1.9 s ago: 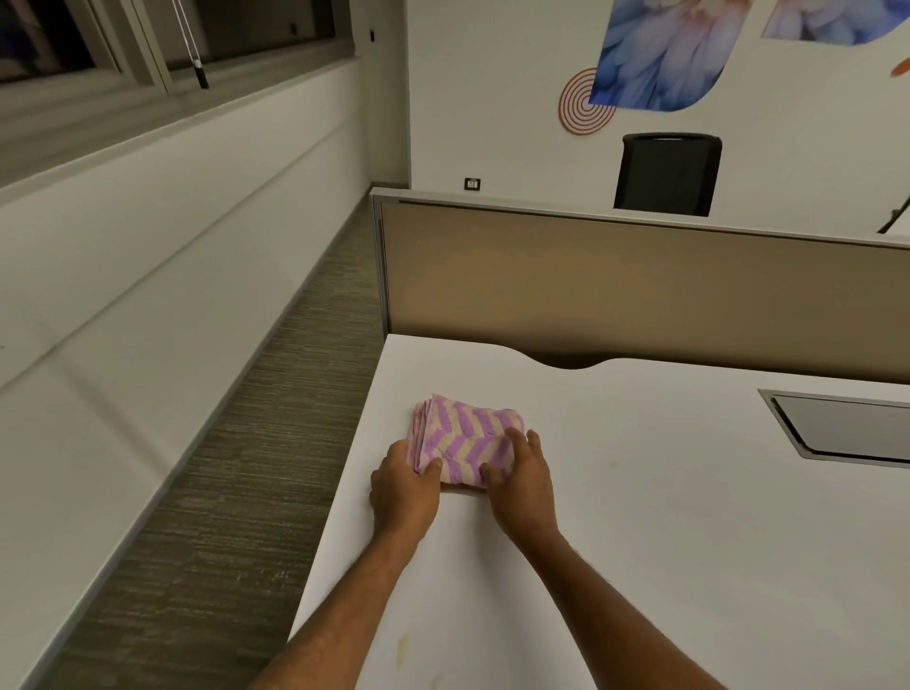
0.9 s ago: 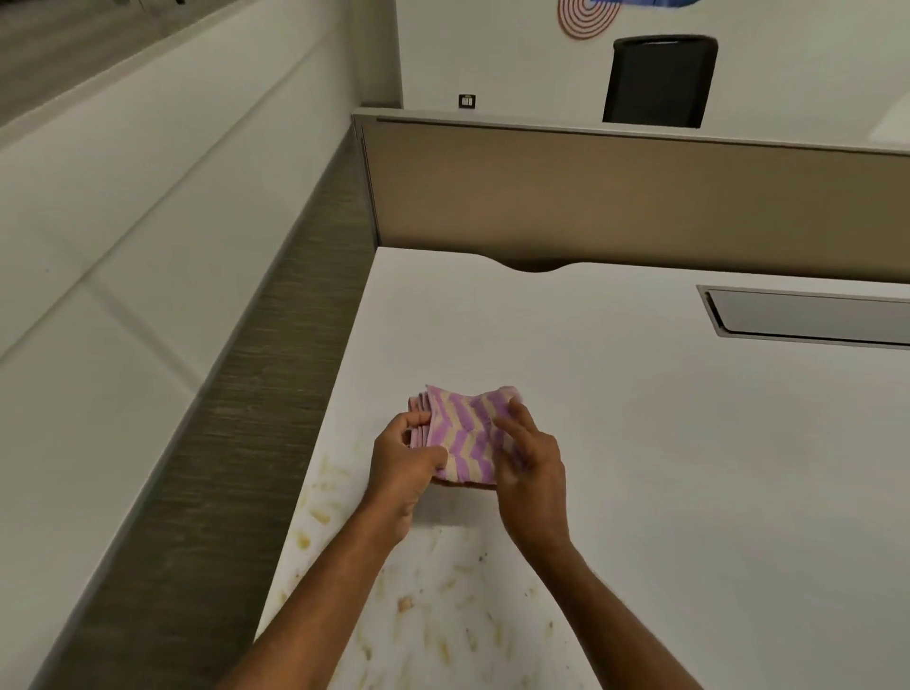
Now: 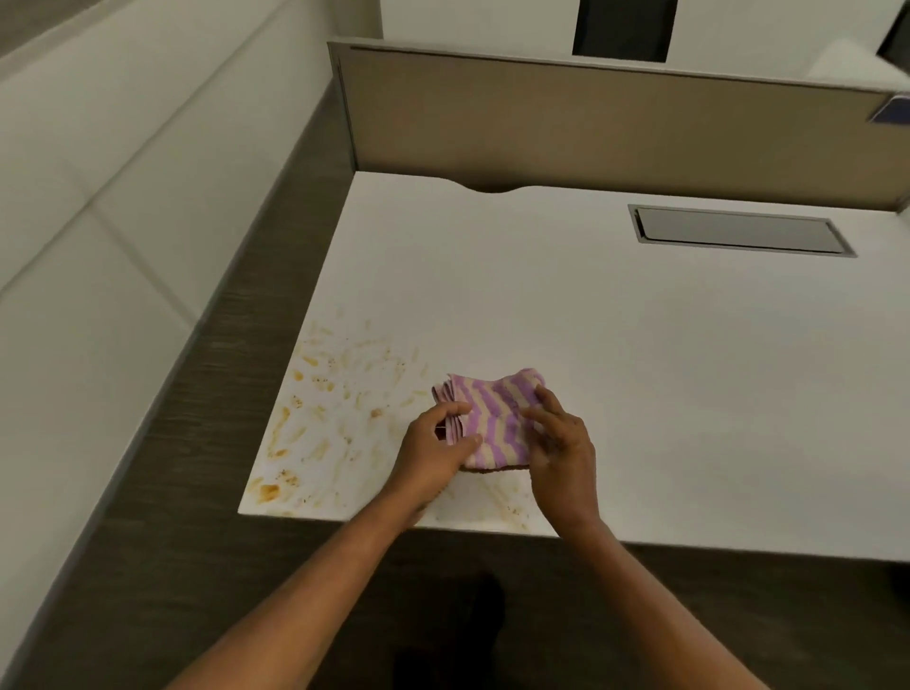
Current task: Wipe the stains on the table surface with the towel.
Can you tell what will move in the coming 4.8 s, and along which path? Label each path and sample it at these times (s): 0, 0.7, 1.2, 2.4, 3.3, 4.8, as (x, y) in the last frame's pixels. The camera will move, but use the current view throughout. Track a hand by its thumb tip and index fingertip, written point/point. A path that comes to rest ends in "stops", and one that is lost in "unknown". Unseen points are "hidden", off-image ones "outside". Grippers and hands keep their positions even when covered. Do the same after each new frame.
folded purple and cream zigzag towel: (492, 418) (572, 484) (598, 491) (568, 471) (506, 491) (447, 466)
left hand: (480, 430)/(474, 400) (572, 524)/(560, 487) (585, 519)/(606, 520) (501, 554)/(453, 508) (473, 556)/(428, 512) (386, 546)/(348, 503)
right hand: (529, 437)/(521, 410) (603, 478)/(590, 452) (592, 514)/(581, 464) (542, 518)/(535, 457) (499, 546)/(476, 488) (438, 519)/(419, 463)

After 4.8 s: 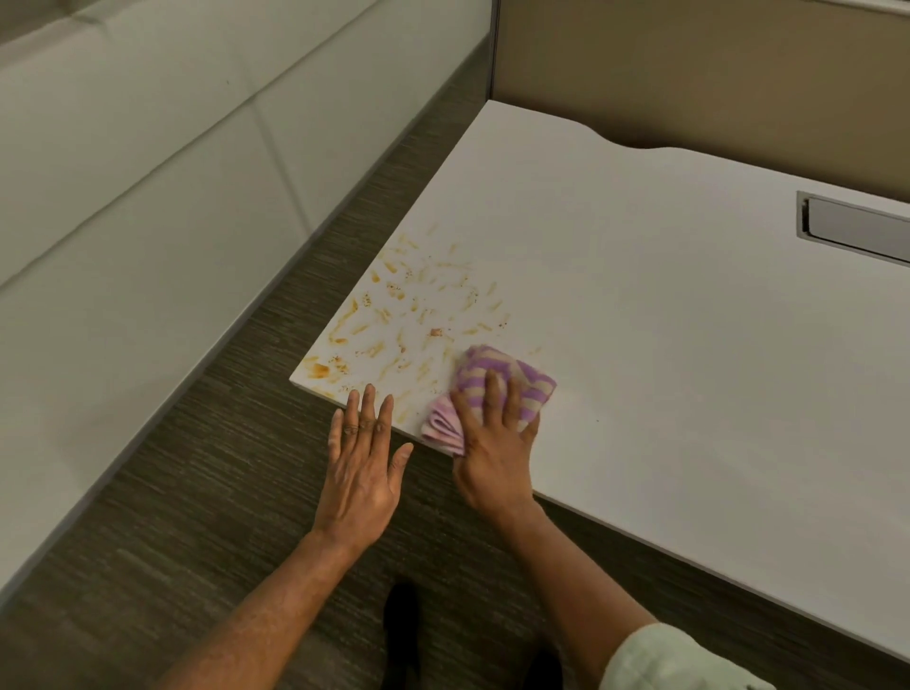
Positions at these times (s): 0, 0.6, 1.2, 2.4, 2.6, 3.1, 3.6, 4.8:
folded purple and cream zigzag towel: (489, 398) (558, 388) (531, 443) (399, 364) (386, 391) (387, 351) (373, 384) (386, 390)
left hand: (407, 448)/(384, 397) (403, 444)/(378, 395) (389, 437)/(365, 390) (329, 432)/(297, 391) (316, 434)/(294, 394) (305, 429)/(281, 391) (289, 432)/(272, 398) (282, 422)/(264, 390)
right hand: (465, 446)/(463, 386) (520, 423)/(532, 368) (517, 506)/(515, 433) (368, 409)/(375, 354) (377, 438)/(372, 383) (355, 397)/(357, 342) (377, 436)/(356, 384) (388, 446)/(371, 387)

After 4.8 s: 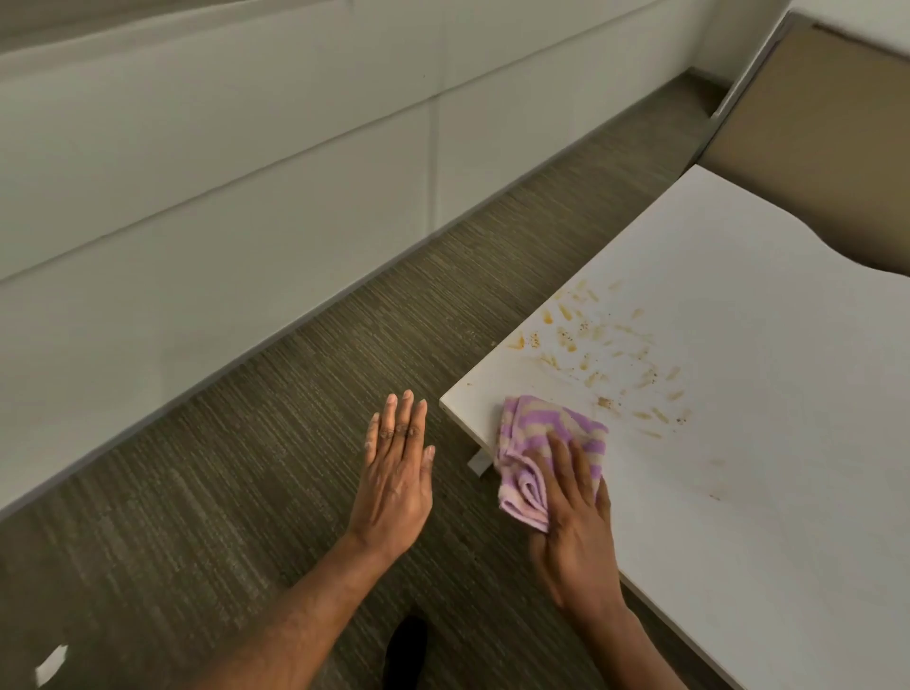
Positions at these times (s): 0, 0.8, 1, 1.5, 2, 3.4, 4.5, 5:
folded purple and cream zigzag towel: (549, 455) (541, 444) (573, 444) (513, 387) (516, 441) (778, 549) (817, 510) (705, 433)
left hand: (428, 448)/(416, 404) (449, 417)/(441, 376) (470, 412)/(460, 370) (436, 402)/(428, 358) (448, 390)/(428, 353) (521, 405)/(490, 363) (543, 409)/(502, 367) (541, 408)/(502, 369)
right hand: (534, 519)/(535, 446) (517, 498)/(522, 435) (543, 487)/(557, 426) (469, 415)/(483, 370) (498, 488)/(490, 427) (716, 565)/(768, 518) (757, 509)/(784, 473) (656, 449)/(675, 409)

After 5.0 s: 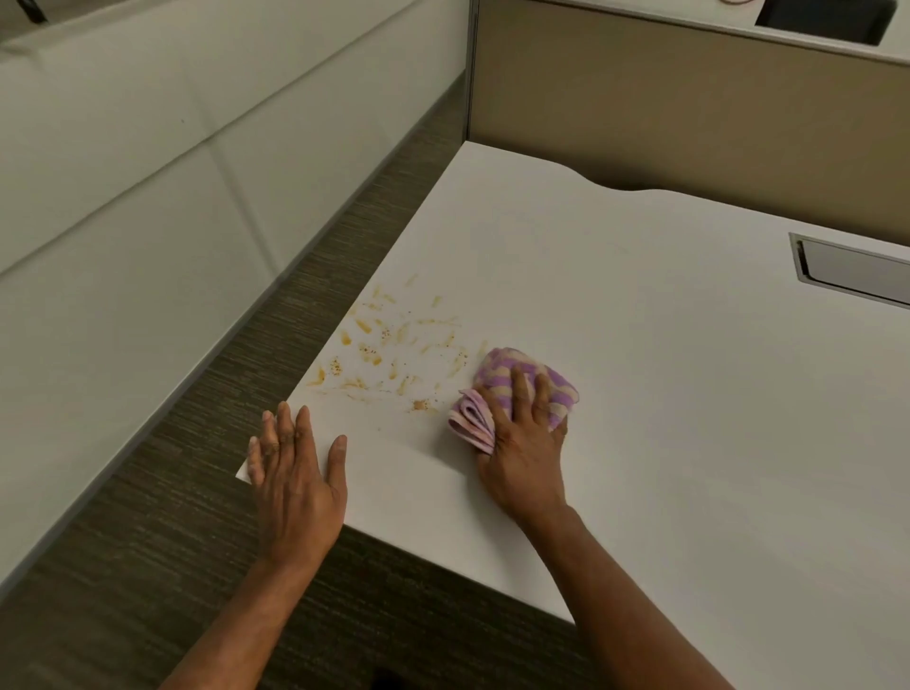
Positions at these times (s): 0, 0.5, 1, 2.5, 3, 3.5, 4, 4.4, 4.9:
folded purple and cream zigzag towel: (515, 397) (576, 420) (458, 364) (387, 408) (442, 372) (369, 348) (360, 419) (430, 373) (333, 380)
left hand: (341, 441)/(299, 412) (330, 430)/(284, 389) (323, 432)/(286, 389) (303, 417)/(278, 376) (302, 417)/(279, 377) (294, 415)/(263, 370) (253, 407)/(239, 372) (291, 395)/(271, 357) (258, 390)/(251, 360)
right hand: (476, 431)/(485, 383) (537, 446)/(551, 400) (416, 394)/(429, 351) (358, 464)/(360, 400) (404, 396)/(422, 350) (329, 381)/(340, 336) (336, 470)/(334, 416) (398, 396)/(409, 353) (302, 420)/(308, 371)

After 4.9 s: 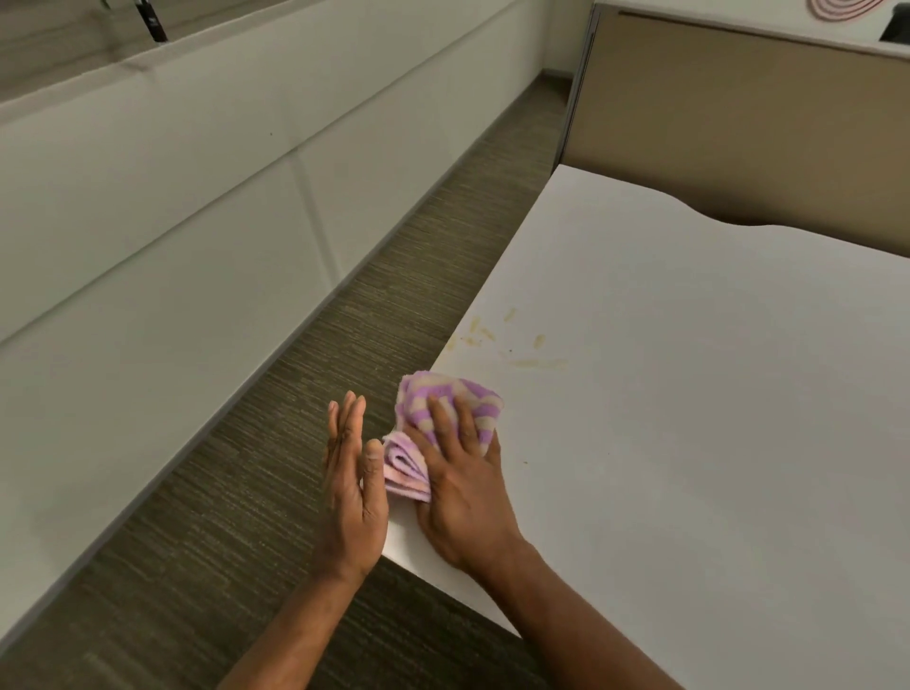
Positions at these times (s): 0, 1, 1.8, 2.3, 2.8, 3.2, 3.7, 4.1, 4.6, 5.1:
folded purple and cream zigzag towel: (442, 428) (519, 327) (594, 429) (584, 322) (456, 367) (480, 506) (605, 395) (512, 436) (670, 642) outside
left hand: (373, 440)/(358, 400) (416, 424)/(401, 379) (437, 401)/(422, 357) (449, 392)/(436, 351) (418, 380)/(401, 348) (432, 425)/(404, 390) (473, 478)/(444, 429) (468, 510)/(435, 458) (512, 587)/(476, 520) outside/(509, 663)
right hand: (410, 472)/(414, 415) (485, 355)/(494, 310) (566, 484)/(575, 420) (544, 346)/(557, 306) (415, 401)/(421, 354) (447, 570)/(445, 487) (574, 425)/(577, 375) (475, 488)/(474, 424) outside/(639, 612) outside/(766, 689)

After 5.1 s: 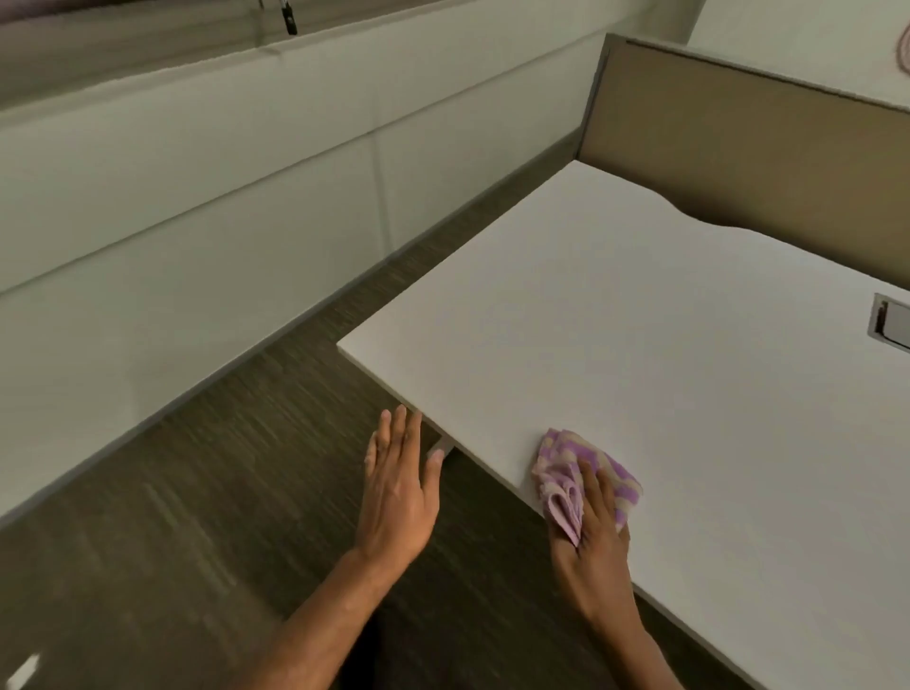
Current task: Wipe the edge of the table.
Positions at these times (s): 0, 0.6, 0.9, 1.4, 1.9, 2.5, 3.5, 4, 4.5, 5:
folded purple and cream zigzag towel: (584, 482) (549, 498) (545, 510) (548, 532) (544, 512) (471, 459) (412, 416) (354, 378) (328, 368) (390, 427)
left hand: (437, 452)/(414, 410) (396, 500)/(370, 459) (409, 541)/(379, 499) (456, 598)/(420, 560) (460, 589)/(426, 553) (427, 547)/(395, 518) (373, 467)/(348, 444) (331, 441)/(309, 418) (317, 455)/(297, 431) (334, 478)/(314, 453)
right hand: (551, 520)/(570, 461) (527, 557)/(531, 478) (511, 569)/(524, 502) (538, 608)/(514, 535) (552, 582)/(518, 518) (478, 513)/(451, 462) (419, 460)/(401, 421) (351, 415)/(338, 377) (327, 409)/(322, 362) (396, 474)/(384, 425)

